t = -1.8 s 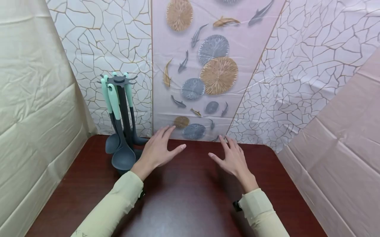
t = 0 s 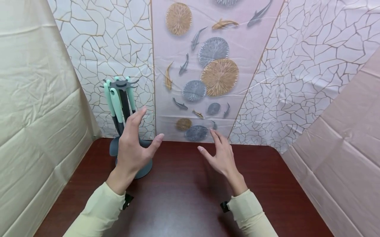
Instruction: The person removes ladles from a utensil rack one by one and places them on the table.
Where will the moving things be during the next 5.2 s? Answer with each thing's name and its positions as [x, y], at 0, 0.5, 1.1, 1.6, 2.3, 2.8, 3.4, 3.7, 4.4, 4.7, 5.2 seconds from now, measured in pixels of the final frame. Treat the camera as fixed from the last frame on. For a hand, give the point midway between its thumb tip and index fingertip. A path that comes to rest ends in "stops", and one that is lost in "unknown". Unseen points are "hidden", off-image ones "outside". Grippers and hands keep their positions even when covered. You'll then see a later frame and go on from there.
grey ladle with mint handle: [132, 107] [132, 107] [132, 107] [132, 107] [132, 107] [132, 107] [132, 107] [132, 107] [132, 107] [132, 107] [129, 118]
grey utensil rack with hanging ladles: [126, 117] [126, 117] [126, 117] [126, 117] [126, 117] [126, 117] [126, 117] [126, 117] [126, 117] [123, 126] [122, 126]
left hand: [157, 121] [134, 124] [115, 114] [120, 109] [123, 98] [126, 98] [128, 105] [127, 111] [130, 121] stops
right hand: [209, 138] [204, 139] [197, 139] [190, 137] [171, 126] [157, 123] [152, 117] [147, 112] [144, 106] [138, 105] [138, 101]

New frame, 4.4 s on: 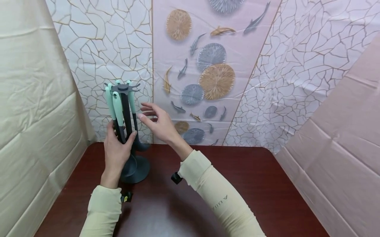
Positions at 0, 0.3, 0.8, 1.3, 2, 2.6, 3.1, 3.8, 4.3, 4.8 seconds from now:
grey ladle with mint handle: [135, 120] [135, 120] [134, 121] [136, 122] [140, 124] [141, 124] [140, 123] [144, 121] [146, 121] [148, 121]
right hand: [144, 109] [139, 108] [139, 104] [138, 102] [140, 103] [140, 103] [141, 102] [144, 100] [146, 99] [148, 99]

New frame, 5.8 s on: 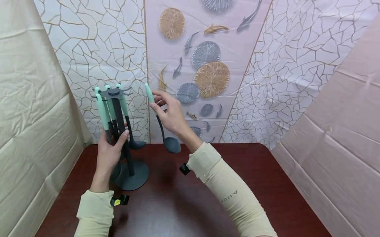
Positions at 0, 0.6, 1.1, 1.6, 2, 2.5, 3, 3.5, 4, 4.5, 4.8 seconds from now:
grey ladle with mint handle: [159, 120] [166, 122] [171, 126] [178, 130] [184, 132] [189, 133] [201, 137] [211, 142] [221, 146] [231, 150] [237, 152]
right hand: [155, 98] [162, 100] [167, 103] [177, 105] [182, 106] [187, 108] [198, 112] [208, 117] [217, 121] [228, 124] [234, 126]

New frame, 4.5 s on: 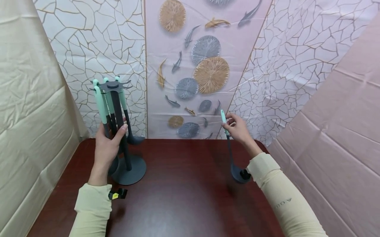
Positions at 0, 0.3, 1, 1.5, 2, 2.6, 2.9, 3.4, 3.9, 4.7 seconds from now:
grey ladle with mint handle: [229, 146] [235, 148] [249, 152] [255, 155] [262, 160] [266, 166] [264, 169] [264, 175] [261, 176] [260, 177]
right hand: [226, 121] [232, 123] [245, 126] [250, 130] [255, 134] [259, 143] [258, 148] [257, 153] [254, 157] [253, 159]

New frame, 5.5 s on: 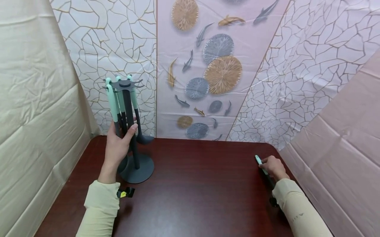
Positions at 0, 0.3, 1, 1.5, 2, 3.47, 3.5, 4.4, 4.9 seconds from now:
grey ladle with mint handle: [271, 183] [272, 183] [272, 183] [273, 184] [273, 184] [284, 191] stops
left hand: [136, 118] [137, 118] [134, 119] [128, 117] [128, 118] [136, 123] stops
right hand: [264, 163] [264, 163] [264, 162] [263, 162] [264, 161] [255, 139] [255, 138] [245, 130] [237, 128]

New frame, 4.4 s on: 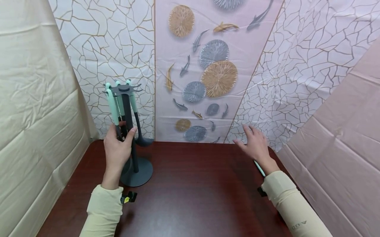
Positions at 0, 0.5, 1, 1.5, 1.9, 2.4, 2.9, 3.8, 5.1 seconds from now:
left hand: [135, 125] [135, 125] [136, 124] [136, 121] [134, 121] [134, 122] [129, 120] stops
right hand: [242, 132] [233, 130] [231, 129] [224, 128] [220, 129] [215, 126] [204, 121] [189, 117] [158, 112]

